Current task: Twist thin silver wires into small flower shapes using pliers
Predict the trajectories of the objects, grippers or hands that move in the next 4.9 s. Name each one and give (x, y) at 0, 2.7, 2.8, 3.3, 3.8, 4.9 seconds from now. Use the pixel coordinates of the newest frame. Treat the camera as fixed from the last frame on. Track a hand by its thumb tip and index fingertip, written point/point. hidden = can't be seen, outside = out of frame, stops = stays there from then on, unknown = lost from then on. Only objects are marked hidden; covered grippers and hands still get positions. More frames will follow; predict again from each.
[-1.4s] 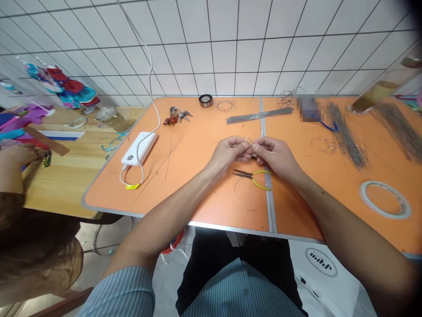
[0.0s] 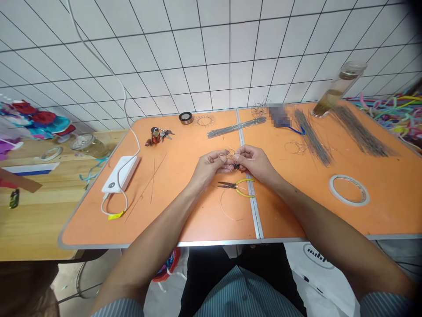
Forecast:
small wire flower: (231, 160) (272, 154) stops
left hand: (232, 157)/(229, 154) (180, 188)/(186, 187) (181, 187)/(186, 188) (176, 188)/(180, 189) (179, 186)/(183, 190) (191, 168)/(187, 172)
right hand: (229, 156)/(238, 158) (223, 177)/(223, 182) (215, 182)/(217, 186) (216, 176)/(211, 177) (217, 177)/(210, 178) (202, 176)/(204, 180)

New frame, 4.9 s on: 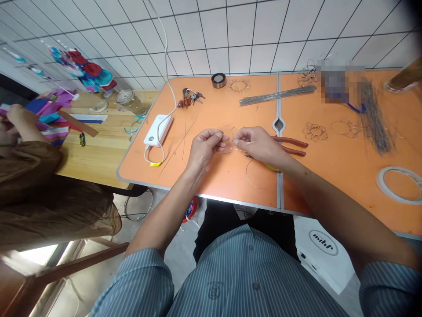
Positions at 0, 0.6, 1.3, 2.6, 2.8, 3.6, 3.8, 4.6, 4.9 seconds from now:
left hand: (226, 132)/(221, 136) (218, 134)/(215, 136) (201, 138)/(200, 136) (214, 153)/(215, 157) (212, 154)/(214, 158) (216, 152)/(217, 157) (225, 147)/(226, 152) (212, 136)/(219, 136) (209, 132)/(214, 132)
right hand: (236, 142)/(237, 146) (244, 145)/(242, 152) (246, 143)/(244, 149) (238, 144)/(237, 148) (235, 149)/(235, 154) (243, 164)/(245, 171) (250, 145)/(249, 151) (241, 144)/(236, 145) (239, 145)/(232, 147)

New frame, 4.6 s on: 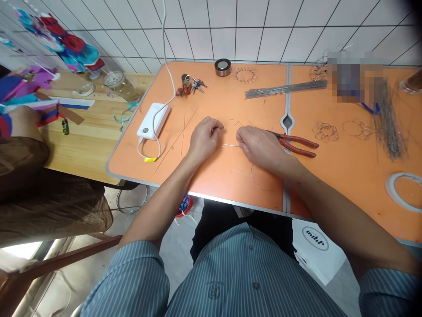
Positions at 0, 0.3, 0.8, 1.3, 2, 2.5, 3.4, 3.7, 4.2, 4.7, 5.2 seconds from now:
left hand: (215, 130)/(222, 131) (212, 126)/(218, 126) (222, 134)/(224, 131) (221, 139)/(223, 142) (210, 132)/(214, 133) (213, 132)/(217, 134) (210, 126)/(214, 128) stops
right hand: (246, 141)/(241, 142) (245, 142)/(236, 144) (249, 139)/(237, 132) (248, 133)/(240, 132) (244, 142)/(244, 146) (258, 123)/(253, 128) (283, 88)/(283, 88) (288, 88)/(283, 90) (282, 85)/(276, 88) (283, 94)/(279, 96) (299, 73)/(289, 76)

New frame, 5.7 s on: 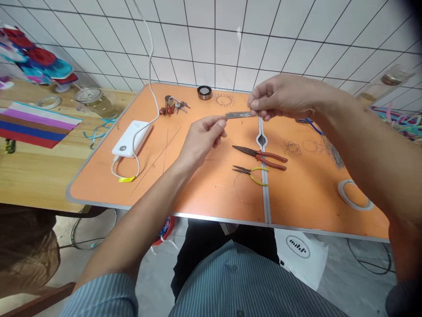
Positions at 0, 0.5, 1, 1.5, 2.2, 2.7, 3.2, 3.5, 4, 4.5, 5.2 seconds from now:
small bunch of straight silver wires: (237, 115) (219, 124) (213, 125) (215, 128) (212, 121) (210, 120) (211, 125) (213, 126) stops
left hand: (228, 121)/(227, 123) (223, 118)/(222, 124) (214, 120)/(215, 122) (214, 122)/(215, 124) (214, 119)/(215, 122) (211, 117)/(212, 120) (211, 120)/(211, 122) (211, 120)/(212, 122) (212, 122)/(213, 124) (214, 121)/(214, 123) (216, 121)/(215, 125)
right hand: (247, 111)/(253, 109) (233, 123)/(235, 125) (251, 114)/(249, 116) (255, 102)/(248, 105) (210, 120)/(214, 120) (214, 121)/(214, 120) (230, 107)/(227, 110) (251, 115)/(249, 114) (251, 115)/(248, 114) (253, 109)/(250, 111) (229, 106)/(229, 106)

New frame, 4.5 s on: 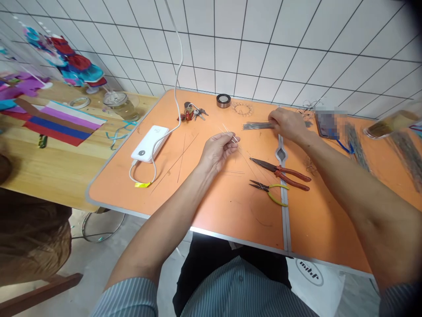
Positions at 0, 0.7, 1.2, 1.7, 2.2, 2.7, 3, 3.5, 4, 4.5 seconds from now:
small bunch of straight silver wires: (234, 139) (235, 139) (236, 139) (235, 139) (236, 141) (235, 143) (236, 143) (236, 142) (239, 141) (252, 156)
left hand: (234, 132)/(234, 135) (236, 133)/(234, 136) (238, 131)/(236, 135) (239, 133)/(236, 138) (239, 134)/(235, 138) (236, 135)/(233, 138) (237, 135)/(234, 138) (238, 135)/(235, 138) (241, 133)/(237, 137) (256, 144)/(250, 149)
right hand: (274, 121)/(269, 122) (253, 119)/(253, 120) (240, 142)/(246, 141) (238, 145)/(242, 144) (267, 122)/(264, 123) (275, 125)/(271, 127) (276, 124)/(273, 125) (273, 113)/(269, 115) (256, 140)/(255, 144) (253, 159)/(257, 162)

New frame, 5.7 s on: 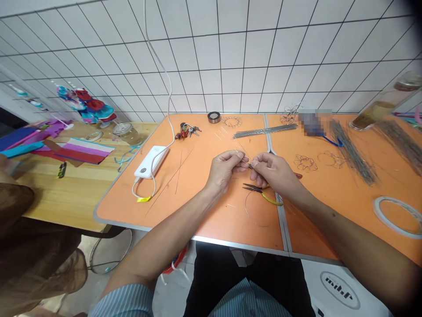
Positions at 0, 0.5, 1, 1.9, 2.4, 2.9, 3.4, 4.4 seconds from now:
small bunch of straight silver wires: (249, 165) (247, 165) (256, 116) (274, 99) (242, 153) (228, 181) (214, 182) (202, 183)
left hand: (248, 152)/(244, 158) (249, 151)/(246, 156) (220, 128)/(223, 135) (223, 138)/(223, 144) (236, 157)/(242, 157) (208, 187)/(215, 189) (207, 185)/(213, 186) (185, 191)/(187, 193)
right hand: (246, 163)/(253, 169) (246, 167)/(251, 175) (251, 131)/(255, 140) (260, 129)/(257, 135) (258, 155)/(251, 160) (240, 178)/(239, 181) (224, 179)/(225, 182) (229, 176)/(228, 181)

